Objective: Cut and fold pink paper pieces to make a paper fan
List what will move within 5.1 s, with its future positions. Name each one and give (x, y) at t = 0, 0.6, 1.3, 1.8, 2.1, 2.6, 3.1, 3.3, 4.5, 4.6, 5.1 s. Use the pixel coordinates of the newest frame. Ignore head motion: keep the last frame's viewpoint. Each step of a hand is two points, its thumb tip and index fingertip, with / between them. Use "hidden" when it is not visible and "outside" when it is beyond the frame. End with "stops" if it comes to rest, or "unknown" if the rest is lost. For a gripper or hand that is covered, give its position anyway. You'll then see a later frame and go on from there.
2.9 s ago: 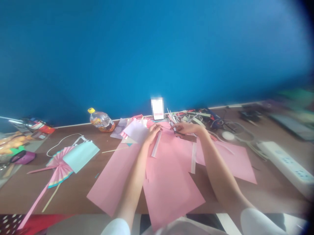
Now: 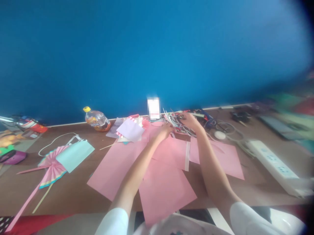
black-handled scissors: (181, 117) (181, 116) (170, 112) (162, 116) (163, 114) (166, 113) (165, 115) (165, 115) (170, 117) (170, 117) (173, 112)
narrow pink paper strip: (172, 133) (170, 127) (162, 124) (155, 116) (156, 113) (159, 112) (157, 111) (156, 112) (160, 129) (161, 129) (159, 121)
left hand: (172, 131)/(174, 130) (174, 127)/(174, 127) (155, 111)/(161, 112) (153, 110)/(158, 106) (156, 111)/(157, 108) (162, 118)/(161, 113) (159, 116)/(158, 111) (160, 118)/(159, 113) (166, 131)/(167, 129) (166, 132)/(168, 130) (159, 119)/(158, 111)
right hand: (180, 120)/(178, 118) (180, 118)/(179, 116) (167, 118)/(168, 111) (160, 121)/(161, 114) (162, 120)/(163, 112) (163, 118)/(165, 112) (163, 120)/(164, 113) (164, 121)/(164, 113) (172, 125)/(167, 114) (172, 125)/(168, 114) (171, 115)/(170, 109)

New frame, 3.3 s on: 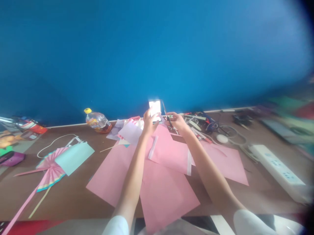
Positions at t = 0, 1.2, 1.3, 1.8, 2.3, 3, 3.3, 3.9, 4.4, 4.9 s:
black-handled scissors: (167, 117) (172, 119) (172, 119) (175, 114) (163, 120) (162, 123) stops
narrow pink paper strip: (158, 114) (162, 132) (162, 131) (161, 124) (154, 112) (150, 112) stops
left hand: (161, 120)/(161, 115) (168, 134)/(169, 132) (168, 135)/(170, 132) (161, 121)/(160, 113) (155, 117)/(149, 105) (152, 115)/(144, 105) stops
right hand: (166, 123)/(166, 116) (174, 128)/(169, 117) (174, 127)/(170, 116) (173, 117)/(172, 112) (162, 126)/(161, 120) (162, 129)/(159, 124) stops

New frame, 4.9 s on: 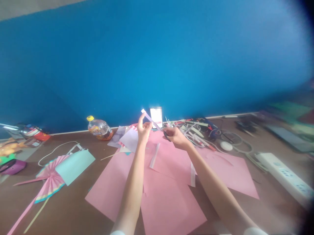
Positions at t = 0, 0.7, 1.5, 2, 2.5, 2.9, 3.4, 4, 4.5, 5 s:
left hand: (153, 123)/(144, 113) (153, 123)/(144, 113) (153, 123)/(144, 114) (153, 123)/(144, 114) (155, 123)/(146, 114) (156, 123)/(147, 114) (156, 124)/(148, 114) (159, 125)/(151, 115) stops

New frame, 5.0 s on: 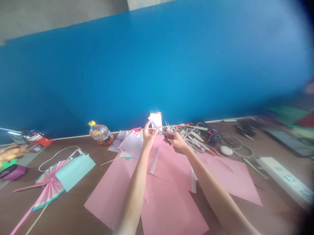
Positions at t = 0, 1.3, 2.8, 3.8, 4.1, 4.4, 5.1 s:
black-handled scissors: (165, 135) (167, 134) (169, 134) (168, 129) stops
narrow pink paper strip: (156, 125) (159, 127) (163, 128) (157, 126) (159, 128) (159, 128) (156, 124)
left hand: (158, 129)/(151, 120) (163, 131)/(155, 120) (166, 134)/(161, 123) (161, 132)/(153, 120) (163, 133)/(157, 121) (162, 132)/(159, 122) (161, 130)/(153, 118)
right hand: (164, 140)/(162, 134) (166, 138)/(163, 133) (169, 137)/(166, 132) (166, 134)/(166, 128) stops

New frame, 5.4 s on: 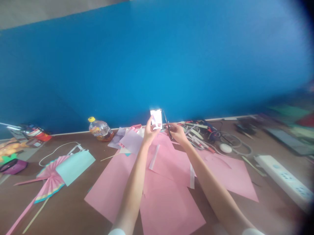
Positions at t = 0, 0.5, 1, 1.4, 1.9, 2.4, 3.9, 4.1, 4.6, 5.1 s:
black-handled scissors: (168, 126) (170, 125) (172, 124) (172, 125) (172, 126) (166, 132) (164, 134) stops
narrow pink paper strip: (155, 121) (164, 127) (168, 129) (168, 130) (163, 128) (148, 118) (144, 117) stops
left hand: (161, 129)/(153, 116) (165, 131)/(164, 119) (170, 133)/(167, 123) (169, 134)/(169, 126) (165, 131)/(160, 120) (153, 125)/(146, 115) (150, 123)/(141, 114) stops
right hand: (166, 131)/(166, 126) (168, 129)/(168, 124) (170, 127)/(170, 122) (170, 128)/(170, 123) (169, 129)/(169, 124) (165, 137)/(164, 131) (164, 140)/(161, 135) stops

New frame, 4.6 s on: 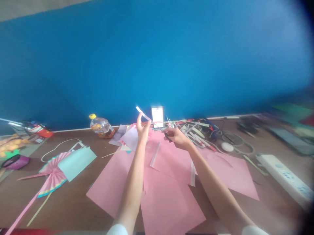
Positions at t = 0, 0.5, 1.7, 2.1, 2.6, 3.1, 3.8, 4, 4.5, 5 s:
narrow pink paper strip: (144, 114) (144, 114) hidden (146, 116) (147, 116) (148, 117) stops

